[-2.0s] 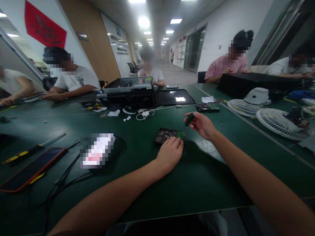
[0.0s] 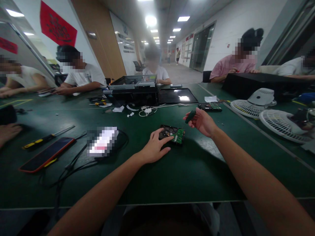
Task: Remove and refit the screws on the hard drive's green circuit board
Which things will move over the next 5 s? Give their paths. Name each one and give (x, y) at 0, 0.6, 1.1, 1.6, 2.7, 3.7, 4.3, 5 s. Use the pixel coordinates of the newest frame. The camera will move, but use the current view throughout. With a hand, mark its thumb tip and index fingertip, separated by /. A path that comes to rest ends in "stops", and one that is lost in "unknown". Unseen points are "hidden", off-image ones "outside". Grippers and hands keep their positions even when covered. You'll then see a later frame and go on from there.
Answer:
left hand: (169, 148)/(173, 138) (168, 148)/(172, 137) (168, 149)/(169, 136) (169, 150)/(170, 135) (176, 157)/(180, 143) (181, 160)/(181, 142) stops
right hand: (195, 108)/(188, 114) (190, 112)/(186, 118) (189, 115)/(186, 119) (190, 114)/(185, 118) (193, 109)/(186, 114) (192, 110)/(187, 113) (192, 109)/(186, 112) (194, 108)/(187, 113)

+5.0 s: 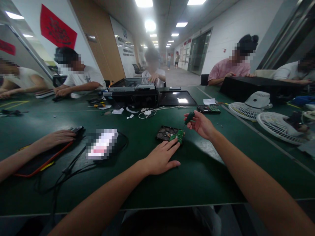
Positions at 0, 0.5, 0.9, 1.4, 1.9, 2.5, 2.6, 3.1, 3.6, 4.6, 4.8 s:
right hand: (194, 110)/(187, 115) (192, 112)/(187, 116) (193, 112)/(187, 115) (191, 114)/(188, 117) (189, 115)/(186, 117) (192, 112)/(185, 115) stops

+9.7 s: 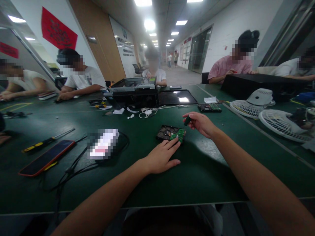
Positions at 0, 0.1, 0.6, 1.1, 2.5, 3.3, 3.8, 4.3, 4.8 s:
right hand: (189, 116)/(184, 116) (188, 116)/(184, 118) (192, 114)/(186, 117) (185, 119)/(185, 114) (187, 118)/(193, 109) (187, 119)/(190, 109) stops

